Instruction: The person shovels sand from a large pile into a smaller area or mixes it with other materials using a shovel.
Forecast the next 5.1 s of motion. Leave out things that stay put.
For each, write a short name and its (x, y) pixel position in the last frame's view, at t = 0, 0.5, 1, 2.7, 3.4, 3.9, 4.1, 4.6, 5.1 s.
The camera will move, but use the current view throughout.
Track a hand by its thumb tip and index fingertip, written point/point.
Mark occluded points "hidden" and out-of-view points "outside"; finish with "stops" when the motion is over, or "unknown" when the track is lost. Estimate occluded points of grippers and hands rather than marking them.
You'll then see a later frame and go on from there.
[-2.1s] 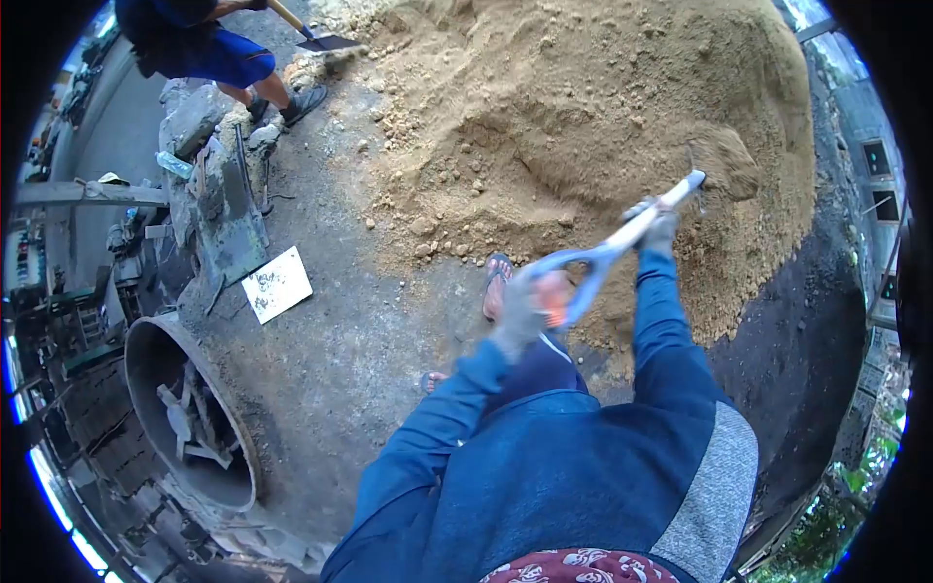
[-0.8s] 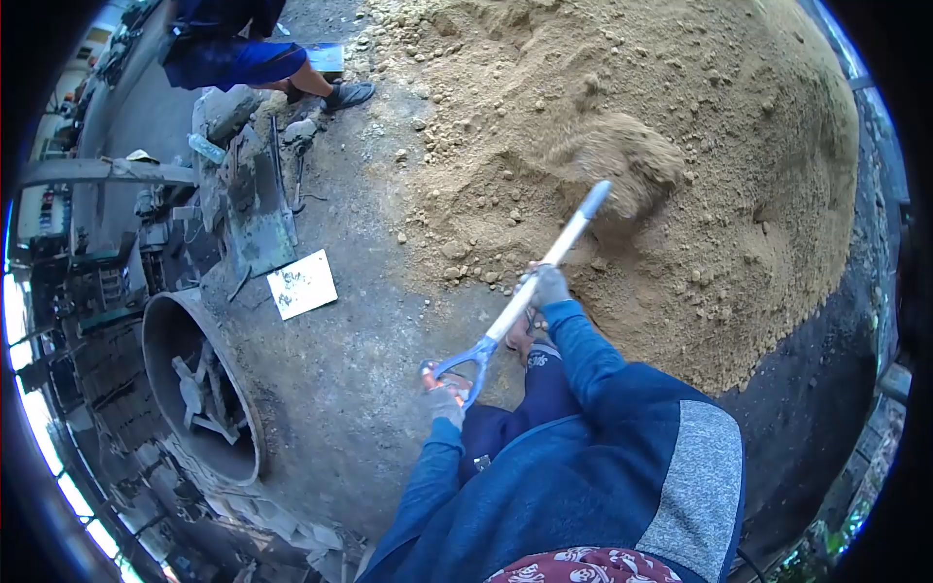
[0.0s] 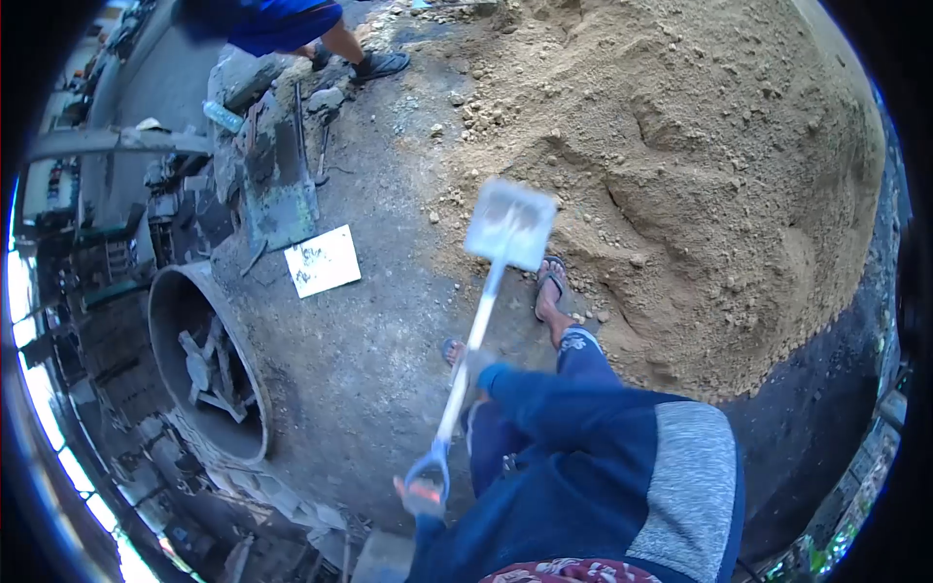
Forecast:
shovel with wooden shaft and blue D-handle: (475, 335) (521, 239) (700, 246) (716, 251) (681, 371) (572, 452) (563, 453) (517, 468) (415, 452)
left hand: (392, 483)/(415, 480) (429, 350)/(439, 353) (625, 295)/(614, 290) (611, 286)/(608, 286) (490, 472)/(494, 452) (487, 520)/(485, 506) (493, 530)/(490, 515) (396, 543)/(414, 528) (313, 512)/(331, 511)
right hand: (463, 350)/(458, 350) (513, 231)/(510, 233) (734, 218)/(722, 218) (730, 230)/(723, 232) (672, 337)/(662, 335) (566, 404)/(558, 406) (560, 403)/(553, 406) (549, 402)/(542, 403) (455, 380)/(450, 383)

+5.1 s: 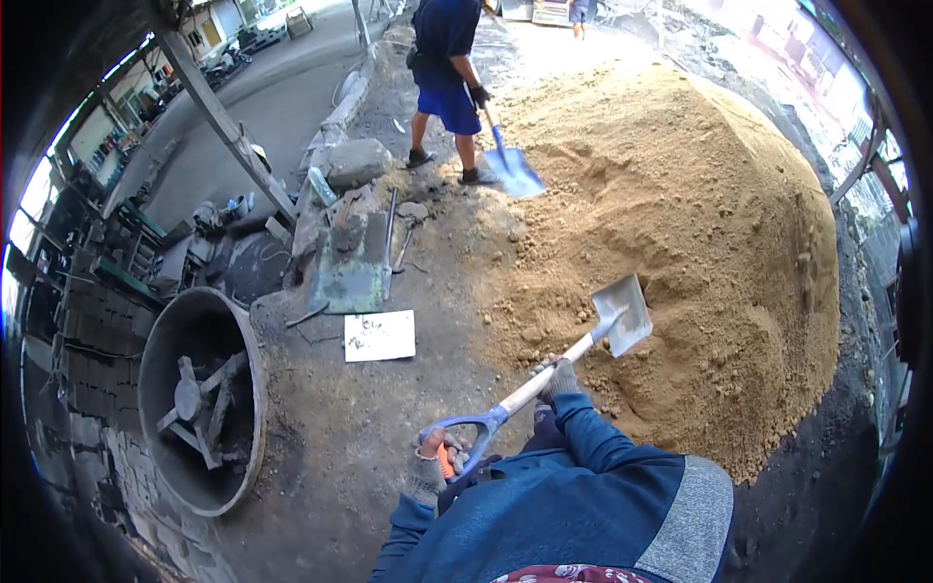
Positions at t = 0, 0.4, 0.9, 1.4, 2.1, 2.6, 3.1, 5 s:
shovel with wooden shaft and blue D-handle: (542, 379) (570, 354) (571, 344) (530, 362) (540, 304) (684, 253) (481, 388) (469, 406)
left hand: (438, 429)/(449, 442) (477, 347)/(482, 365) (472, 344)/(477, 356) (429, 441)/(447, 453) (470, 332)/(477, 341) (657, 249)/(647, 253) (399, 460)/(415, 466) (370, 458)/(385, 470)
right hand: (555, 355)/(552, 356) (582, 341)/(578, 343) (589, 327)/(587, 331) (530, 357)/(526, 359) (538, 303)/(535, 303) (708, 258)/(698, 261) (470, 402)/(470, 400) (465, 405)/(460, 409)

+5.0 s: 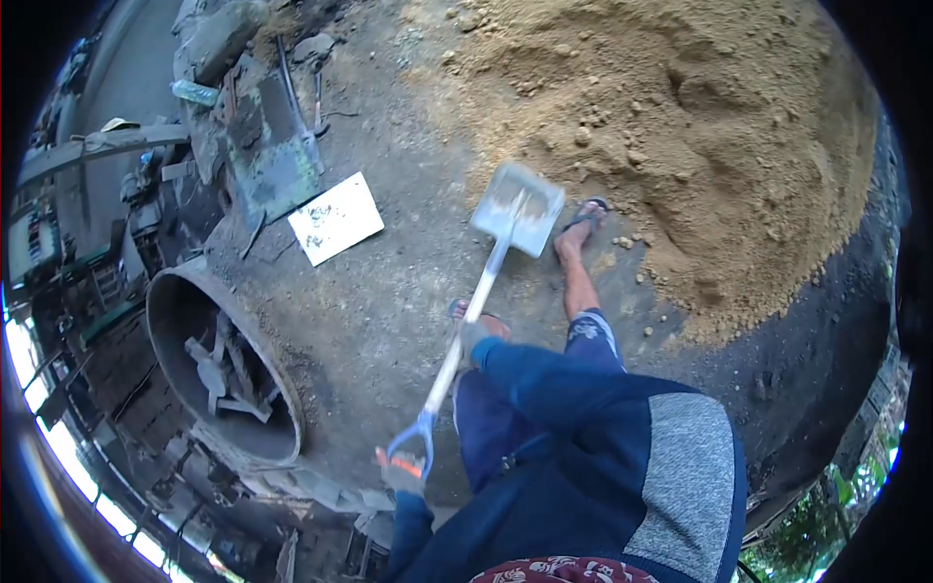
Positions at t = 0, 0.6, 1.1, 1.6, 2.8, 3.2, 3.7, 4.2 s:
shovel with wooden shaft and blue D-handle: (466, 324) (513, 238) (748, 170) (756, 230) (661, 238) (871, 262) (728, 343) (607, 289)
left hand: (377, 448)/(398, 454) (428, 344)/(447, 358) (634, 191)/(642, 209) (664, 334)/(660, 330) (523, 314)/(536, 334) (896, 321)/(891, 305) (741, 476)/(744, 439) (572, 234)/(567, 266)
right hand: (463, 317)/(458, 322) (506, 225)/(503, 230) (749, 154)/(746, 156) (749, 185)/(739, 189) (657, 227)/(653, 227) (845, 226)/(841, 225) (686, 285)/(673, 292) (742, 300)/(744, 306)

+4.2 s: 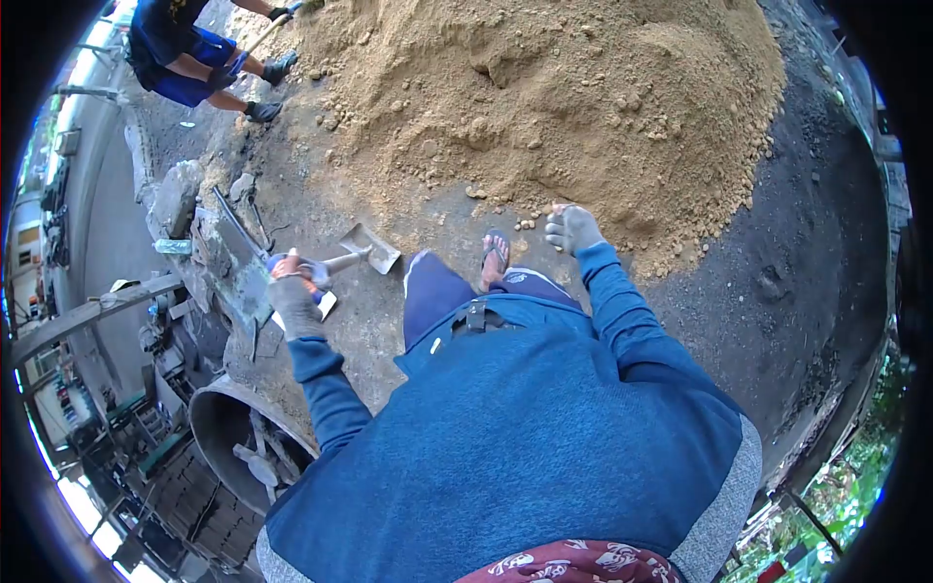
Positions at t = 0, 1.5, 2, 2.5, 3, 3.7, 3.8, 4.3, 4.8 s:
shovel with wooden shaft and blue D-handle: (338, 264) (354, 196) (304, 188) (280, 212) (266, 240) (280, 229) (280, 227) (296, 199) (351, 213)
left hand: (292, 250)/(296, 263) (306, 164)/(303, 174) (258, 159)/(257, 172) (219, 217)/(223, 224) (195, 257)/(205, 259) (180, 238)/(191, 240) (178, 230)/(189, 233) (204, 180)/(214, 184) (320, 234)/(326, 239)
right hand: (557, 209)/(559, 212) (590, 254)/(585, 256) (549, 201)/(546, 208) (502, 169)/(506, 179) (516, 191)/(520, 193) (526, 204)/(532, 209) (547, 217)/(550, 223) (572, 249)/(577, 257) (595, 168)/(597, 175)

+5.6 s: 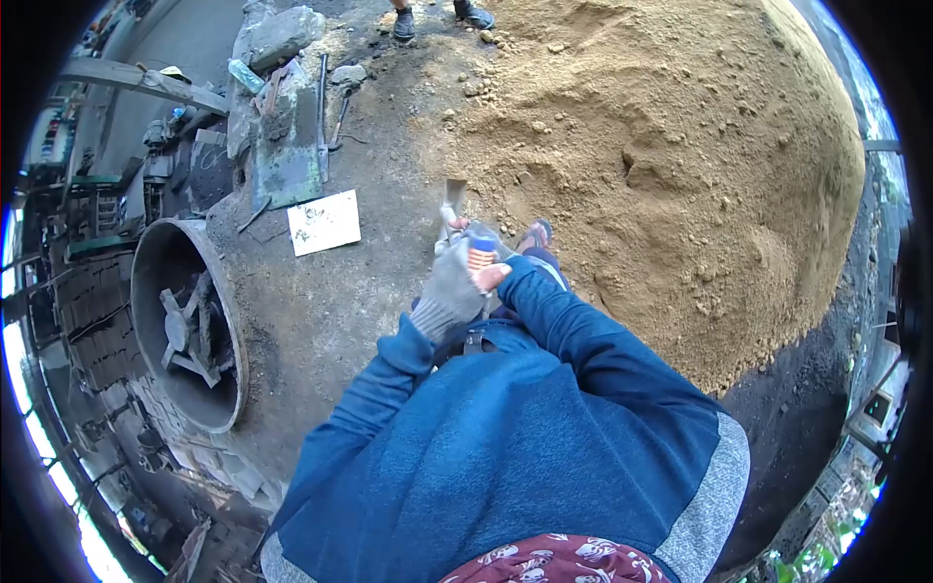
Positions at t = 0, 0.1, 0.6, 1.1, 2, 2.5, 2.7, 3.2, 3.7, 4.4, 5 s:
shovel with wooden shaft and blue D-handle: (458, 227) (449, 188) (467, 154) (461, 162) (489, 201) (469, 236) (455, 278) (438, 247) (515, 155) (455, 303) (478, 203)
left hand: (490, 261)/(482, 251) (450, 240)/(450, 242) (453, 211)/(465, 213) (438, 261)/(448, 262) (451, 289)/(454, 293) (423, 349)/(431, 354) (419, 414)/(436, 409) (416, 352)/(431, 349) (423, 235)/(435, 246) (398, 418)/(418, 414) (408, 288)/(425, 296)
right hand: (459, 218)/(453, 228) (444, 195)/(441, 199) (462, 167)/(473, 171) (458, 183)/(464, 178) (478, 218)/(481, 221) (464, 254)/(465, 262) (452, 281)/(454, 290) (437, 254)/(439, 257) (527, 135)/(527, 136) (446, 312)/(445, 314) (473, 201)/(470, 204)

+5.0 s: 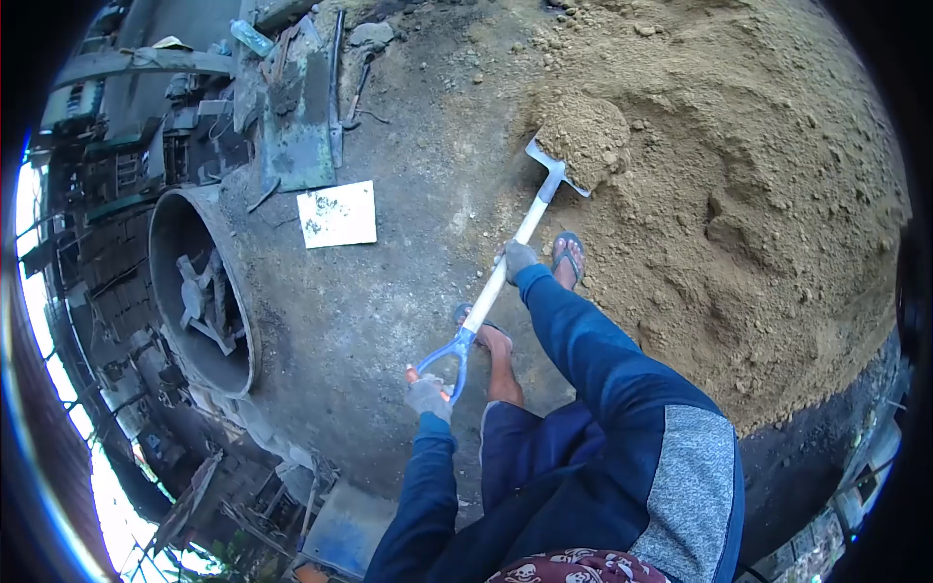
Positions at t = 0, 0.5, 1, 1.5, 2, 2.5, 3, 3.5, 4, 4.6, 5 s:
shovel with wooden shaft and blue D-handle: (513, 255) (776, 402) (494, 378) (529, 290) (670, 396) (570, 412) (524, 345) (571, 370) (688, 543) (539, 555) (424, 489)
left hand: (408, 366)/(426, 379) (652, 472)/(652, 447) (395, 488)/(415, 492) (430, 377)/(447, 390) (540, 428)/(546, 429) (458, 468)/(472, 466) (446, 430)/(454, 429) (442, 427)/(452, 432) outside outside/(486, 573) (420, 492)/(414, 489)
right hand: (509, 241)/(505, 244) (820, 343)/(810, 334) (486, 386)/(483, 387) (525, 269)/(523, 271) (703, 363)/(700, 361) (581, 389)/(577, 388) (522, 328)/(517, 333) (573, 358)/(569, 355) (740, 487)/(731, 479) (591, 481)/(589, 476) (677, 424)/(678, 421)

